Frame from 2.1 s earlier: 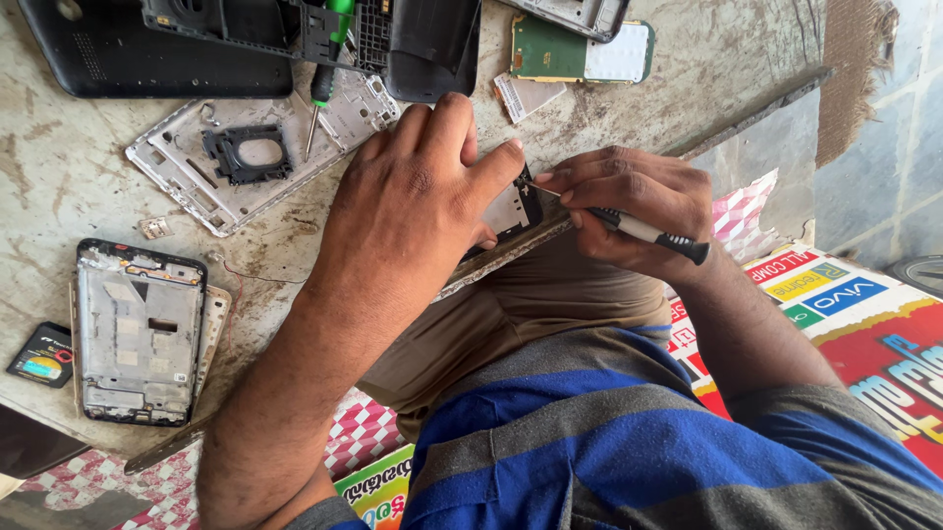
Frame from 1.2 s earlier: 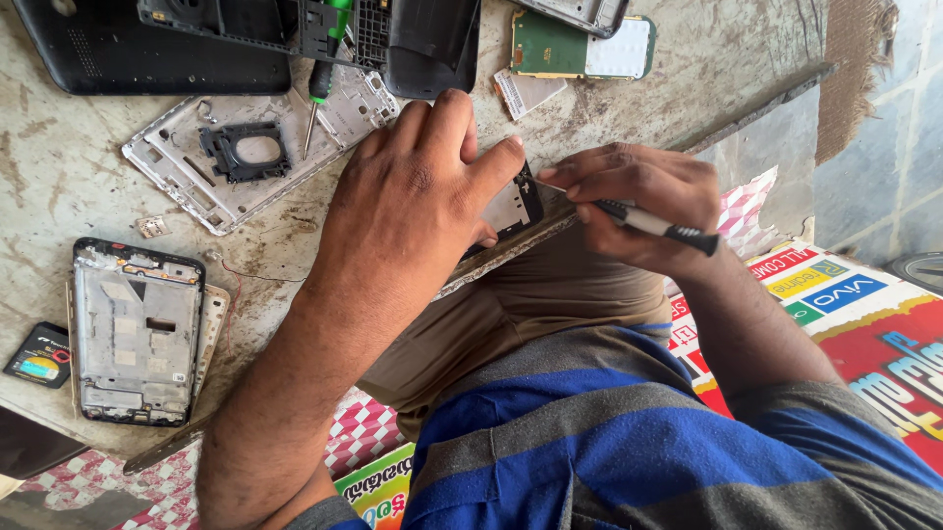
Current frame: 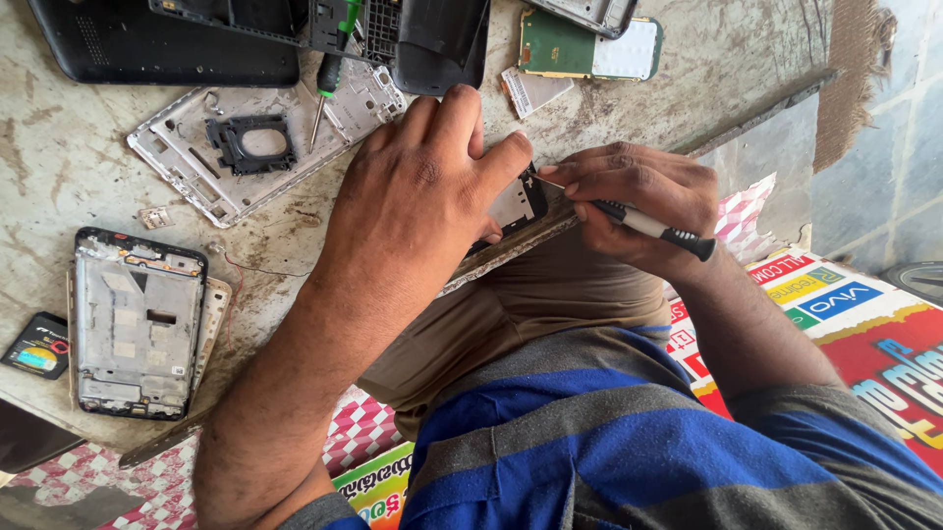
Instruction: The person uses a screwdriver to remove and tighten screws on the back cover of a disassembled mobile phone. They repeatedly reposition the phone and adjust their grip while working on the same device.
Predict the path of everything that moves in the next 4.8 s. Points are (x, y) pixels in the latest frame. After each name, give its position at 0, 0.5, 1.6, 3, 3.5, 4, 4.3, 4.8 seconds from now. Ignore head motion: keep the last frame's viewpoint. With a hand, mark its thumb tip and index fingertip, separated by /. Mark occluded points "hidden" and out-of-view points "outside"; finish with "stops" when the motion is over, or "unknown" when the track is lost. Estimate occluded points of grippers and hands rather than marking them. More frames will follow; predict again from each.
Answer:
left hand: (498, 227)/(512, 145) (495, 223)/(511, 147) (492, 207)/(505, 138) (495, 206)/(512, 133) (496, 210)/(512, 134) (496, 211)/(511, 135) (494, 199)/(512, 132) (493, 210)/(510, 136)

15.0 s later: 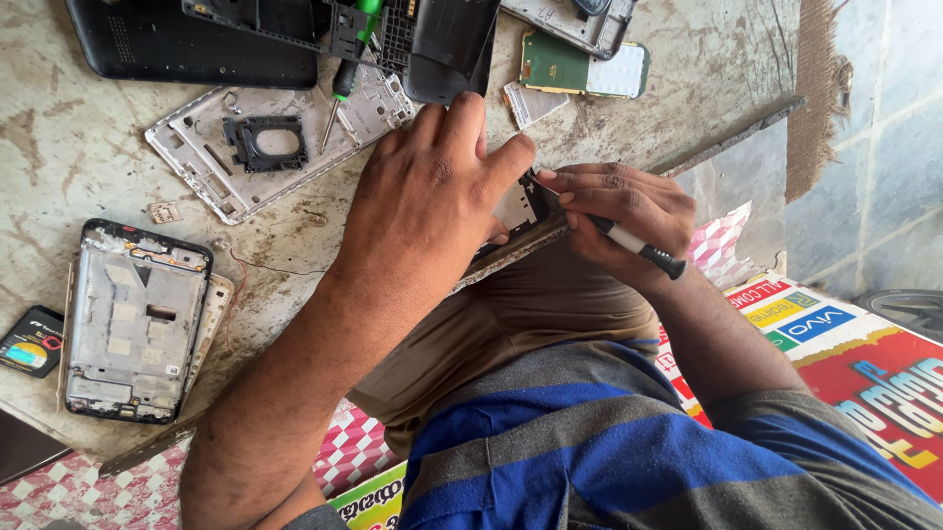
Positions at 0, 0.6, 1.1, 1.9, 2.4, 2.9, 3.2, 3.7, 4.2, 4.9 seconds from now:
black and white precision screwdriver: (619, 234) (614, 235) (615, 234) (618, 233) (609, 240) (600, 247) (609, 241) (642, 204) (662, 144) (633, 128)
left hand: (501, 218)/(518, 144) (503, 222)/(517, 145) (502, 221)/(518, 144) (505, 221)/(521, 141) (502, 223)/(521, 142) (503, 227)/(518, 144) (502, 225)/(516, 143) (499, 223)/(508, 140) (506, 226)/(493, 131) (499, 205)/(489, 137)
right hand: (569, 205)/(575, 199) (565, 198)/(572, 197) (568, 199)/(574, 195) (570, 203)/(576, 195) (562, 205)/(569, 198) (552, 207)/(563, 200) (563, 201)/(573, 196) (570, 195)/(599, 177) (591, 159)/(766, 77) (577, 145)/(752, 99)

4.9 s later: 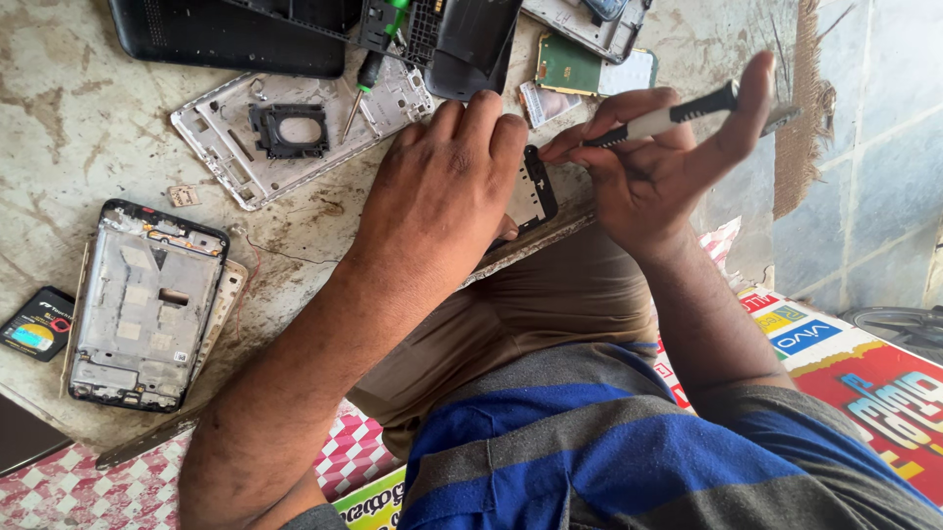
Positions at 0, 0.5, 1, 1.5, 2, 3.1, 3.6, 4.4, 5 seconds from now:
black and white precision screwdriver: (642, 127) (635, 113) (640, 117) (624, 173) (630, 94) (629, 90) (626, 84) (663, 112) (687, 109)
left hand: (509, 201)/(501, 134) (506, 190)/(503, 133) (498, 178)/(502, 127) (493, 178)/(499, 126) (502, 190)/(499, 126) (499, 183)/(497, 123) (515, 211)/(509, 123) (561, 198)/(550, 157) (548, 162)/(544, 154)
right hand: (586, 144)/(759, 98) (578, 139)/(721, 59) (583, 138)/(748, 66) (579, 162)/(639, 154) (591, 132)/(716, 34) (590, 119)/(724, 22) (591, 114)/(707, 3) (596, 141)/(756, 67) (619, 129)/(793, 57)

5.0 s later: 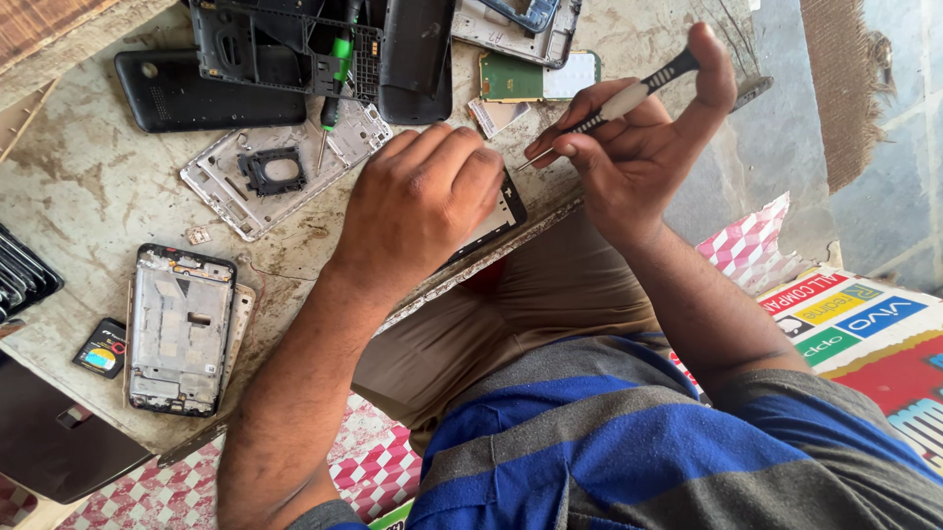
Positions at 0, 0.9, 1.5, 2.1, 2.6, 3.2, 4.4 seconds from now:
black and white precision screwdriver: (616, 107) (597, 144) (581, 137) (574, 144) (581, 141) (579, 141) (569, 132)
left hand: (493, 174)/(483, 167) (491, 193)/(465, 154) (465, 172)/(465, 155) (467, 175)/(468, 152) (466, 173)/(468, 152) (471, 177)/(467, 162) (467, 169)/(468, 155)
right hand: (559, 134)/(704, 45) (549, 156)/(668, 107) (535, 154)/(642, 100) (529, 157)/(632, 103) (533, 152)/(639, 104) (531, 153)/(635, 95) (526, 157)/(625, 83)

